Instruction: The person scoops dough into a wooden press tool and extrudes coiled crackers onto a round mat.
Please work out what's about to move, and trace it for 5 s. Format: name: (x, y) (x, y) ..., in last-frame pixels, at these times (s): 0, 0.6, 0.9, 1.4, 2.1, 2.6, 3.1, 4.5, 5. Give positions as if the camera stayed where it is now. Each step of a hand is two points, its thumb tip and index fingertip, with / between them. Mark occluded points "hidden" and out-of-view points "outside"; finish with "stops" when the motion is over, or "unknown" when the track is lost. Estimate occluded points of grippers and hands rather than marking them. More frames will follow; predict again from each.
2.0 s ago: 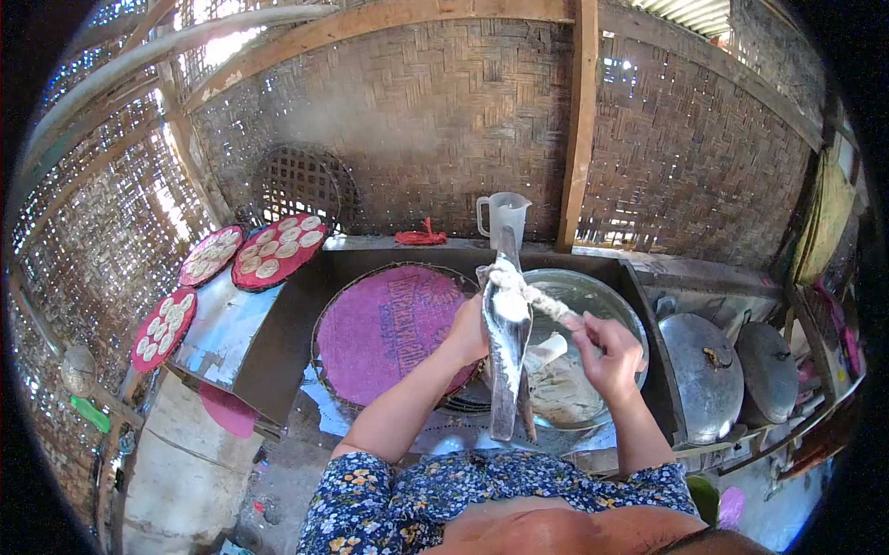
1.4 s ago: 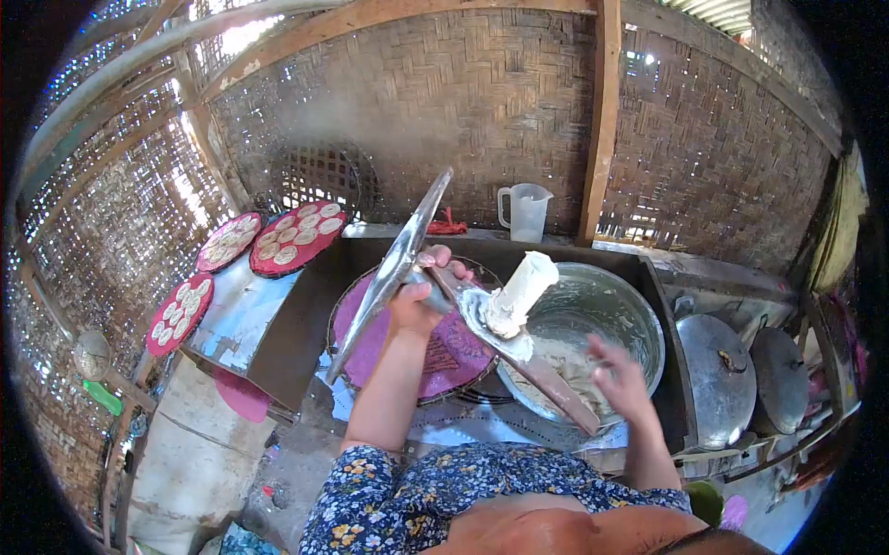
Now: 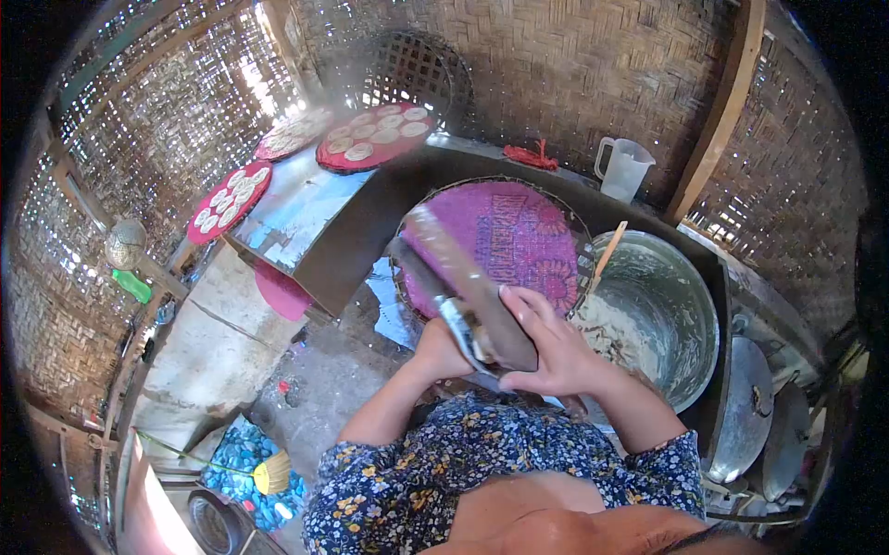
press mold with metal cylinder and two handles: (456, 322) (427, 295) (411, 279) (379, 247) (421, 259) (396, 244) (384, 238) (497, 231) (399, 223)
wooden press plunger with two handles: (489, 308) (303, 326) (309, 315) (416, 217) (447, 242) (429, 241) (416, 234) (535, 234) (424, 205)
round purple mat: (493, 253) (478, 255) stops
left hand: (496, 356)/(486, 303) (315, 322)/(315, 299) (331, 337)/(325, 294) (307, 183)/(374, 131) (350, 181)/(393, 156) (324, 171)/(369, 133) (301, 162)/(348, 122) (443, 291)/(452, 272) (324, 141)/(366, 117)
right hand: (508, 376)/(511, 288) (462, 338)/(484, 297) (453, 333)/(476, 288) (487, 338)/(456, 311) (498, 292)/(496, 309) (509, 331)/(512, 325) (504, 338)/(505, 307) (546, 311)/(549, 301) (485, 244)/(477, 291)

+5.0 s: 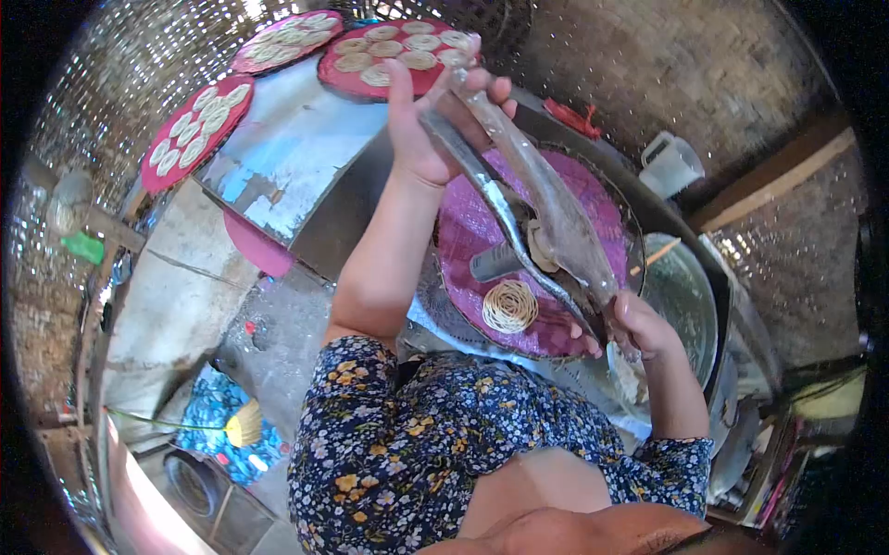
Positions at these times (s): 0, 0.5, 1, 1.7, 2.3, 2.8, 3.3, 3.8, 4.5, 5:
press mold with metal cylinder and two handles: (515, 239) (491, 240) (496, 242) (504, 245) (502, 243) (568, 210) (599, 250) (652, 330) (647, 317) (641, 236)
wooden press plunger with two handles: (561, 225) (531, 232) (549, 241) (556, 256) (546, 254) (604, 232) (631, 253) (698, 369) (743, 404) (701, 300)
left hand: (382, 66)/(472, 47) (385, 109)/(421, 80) (375, 96)/(419, 52) (380, 97)/(439, 58) (531, 225)/(535, 231) (513, 238)/(509, 227) (607, 277)/(599, 252) (624, 337)/(637, 324) (633, 325)/(641, 309) (670, 241)/(679, 214)
right hand: (624, 298)/(580, 329) (594, 287)/(586, 307) (616, 313)/(602, 306) (608, 329)/(602, 311) (601, 330)/(595, 314) (630, 315)/(621, 308) (637, 331)/(606, 348) (678, 373)/(716, 342) (772, 385)/(787, 388) (657, 344)/(673, 332)

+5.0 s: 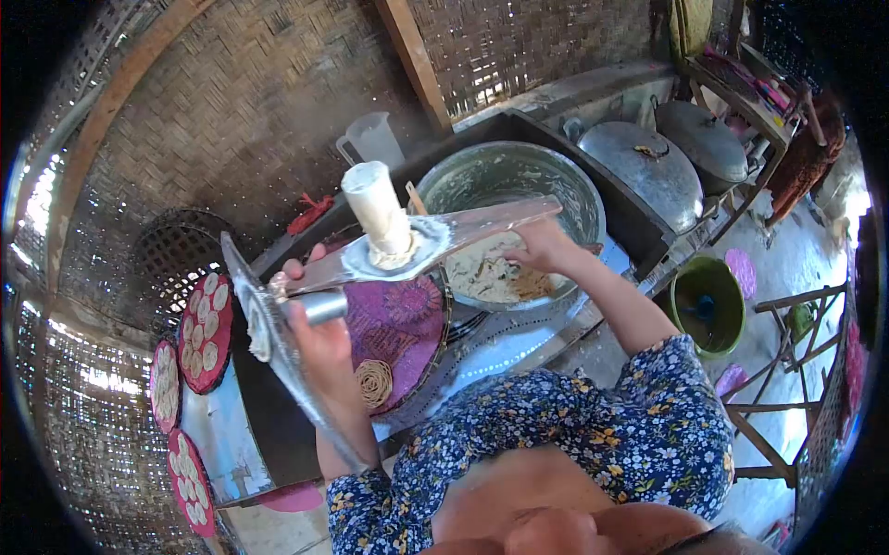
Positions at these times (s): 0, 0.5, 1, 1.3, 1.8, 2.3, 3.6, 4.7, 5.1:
press mold with metal cylinder and two handles: (271, 340) (284, 337) (313, 333) (330, 326) (448, 267) (448, 244) (425, 227) (262, 293) (311, 331)
wooden press plunger with two handles: (400, 247) (403, 312) (415, 320) (418, 333) (484, 316) (487, 309) (479, 275) (415, 338) (432, 272)
dough-covered spatula with brown wooden handle: (558, 254) (590, 228) (580, 260) (577, 248) (544, 220) (528, 203) (504, 226) (543, 282) (543, 282)
left hand: (288, 307)/(285, 271) (316, 328)/(302, 291) (354, 330)/(328, 294) (373, 329)/(356, 302) (461, 272)/(443, 239) (470, 247)/(462, 223) (422, 218)/(427, 206) (305, 326)/(294, 281) (373, 343)/(338, 269)
right hand: (509, 253)/(507, 227) (595, 227)/(602, 220) (573, 265)/(582, 261) (584, 247)/(581, 240) (591, 225)/(573, 224) (511, 251)/(477, 247) (512, 256)/(521, 234) (483, 280)/(402, 334) (478, 263)/(417, 271)

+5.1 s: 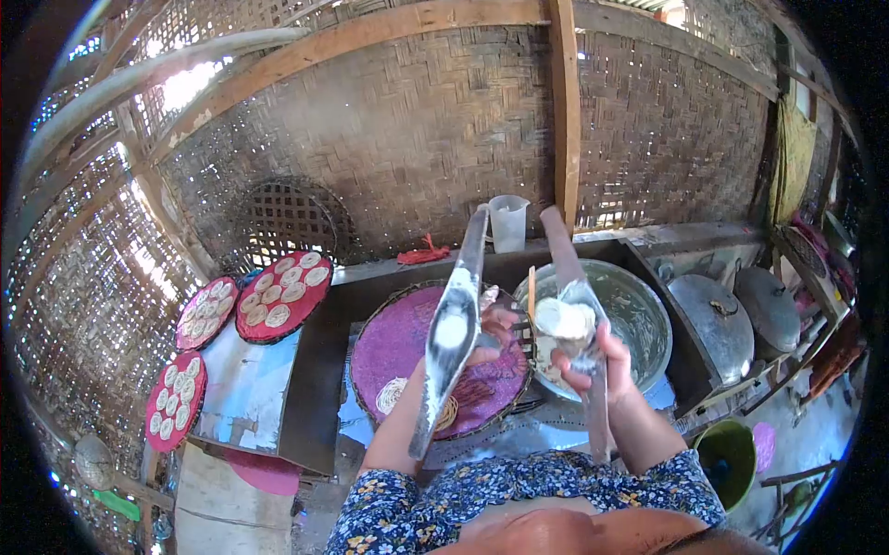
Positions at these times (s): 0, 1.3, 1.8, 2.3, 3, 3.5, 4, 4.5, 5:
press mold with metal cylinder and two handles: (451, 330) (497, 348) (487, 374) (462, 385) (470, 356) (455, 353) (450, 355) (439, 371) (482, 372)
wooden press plunger with two handles: (579, 319) (563, 321) (524, 344) (491, 354) (497, 323) (484, 336) (483, 343) (477, 361) (526, 366)
left hand: (501, 359)/(497, 295) (519, 374)/(514, 332) (517, 386)/(506, 330) (388, 240)/(379, 229) (389, 275)/(407, 265) (350, 286)/(373, 289) (345, 294)/(362, 305) (335, 302)/(361, 317) (481, 329)/(508, 349)
right hand: (614, 321)/(565, 317) (562, 393)/(586, 309) (526, 415)/(543, 334) (551, 415)/(511, 424) (569, 362)/(536, 376) (564, 378)/(543, 373) (584, 402)/(560, 371) (580, 421)/(554, 394) (586, 412)/(564, 384)

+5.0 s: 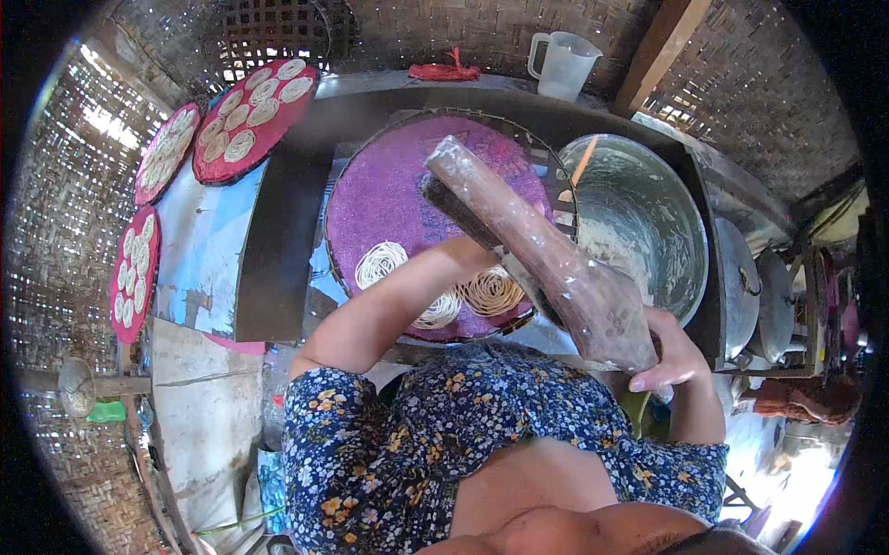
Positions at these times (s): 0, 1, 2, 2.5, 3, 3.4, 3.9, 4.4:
press mold with metal cylinder and two handles: (514, 271) (566, 238) (412, 211) (402, 218) (405, 227) (438, 198) (471, 164) (540, 186)
wooden press plunger with two handles: (576, 284) (621, 229) (467, 197) (465, 209) (481, 233) (511, 219) (533, 186) (586, 183)
left hand: (526, 205)/(549, 236) (467, 209)/(482, 162) (262, 120)/(292, 128) (232, 124)/(253, 140) (249, 127)/(280, 155) (452, 131)/(489, 157) (473, 199)/(477, 195) (418, 174)/(416, 144)
right hand: (634, 390)/(612, 325) (647, 354)/(609, 292) (556, 267)/(535, 244) (569, 304)/(547, 236) (573, 321)/(551, 258) (582, 309)/(567, 250) (583, 275)/(572, 227) (623, 273)/(601, 249)

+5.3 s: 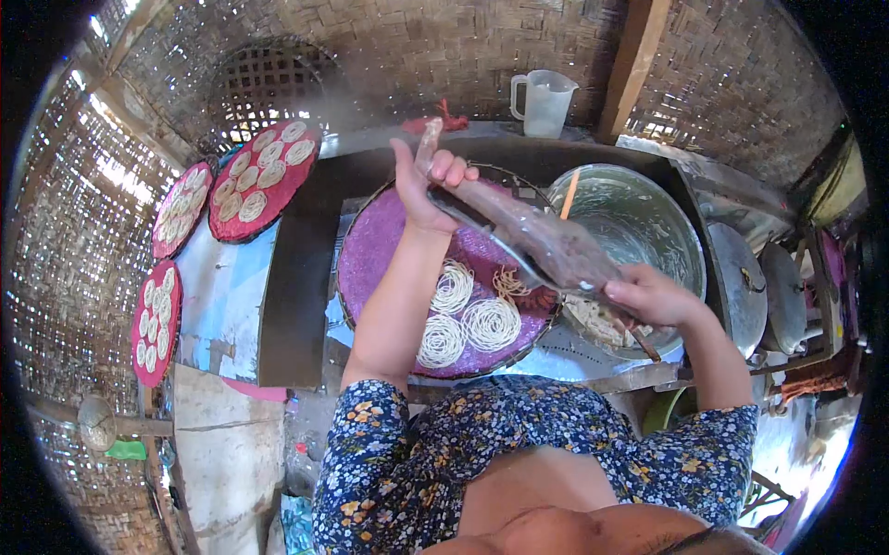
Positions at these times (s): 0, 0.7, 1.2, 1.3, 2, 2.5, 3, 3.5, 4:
press mold with metal cylinder and two handles: (517, 258) (488, 215) (508, 253) (515, 250) (545, 229) (571, 212) (539, 228) (594, 297) (593, 295)
wooden press plunger with two handles: (553, 247) (555, 228) (563, 263) (571, 261) (582, 233) (608, 227) (562, 212) (659, 327) (708, 366)
left hand: (383, 142)/(434, 120) (349, 115)/(405, 87) (372, 142)/(436, 118) (384, 138)/(445, 114) (539, 234)/(542, 238) (500, 259)/(492, 227) (537, 247)/(525, 242) (557, 326)/(559, 311) (558, 319)/(562, 310)
right hand: (604, 285)/(602, 301) (611, 287)/(604, 247) (615, 320)/(610, 289) (619, 320)/(616, 294) (621, 294)/(623, 286) (637, 284)/(632, 287) (590, 261)/(577, 260) (634, 350)/(657, 290) (711, 338)/(736, 293)

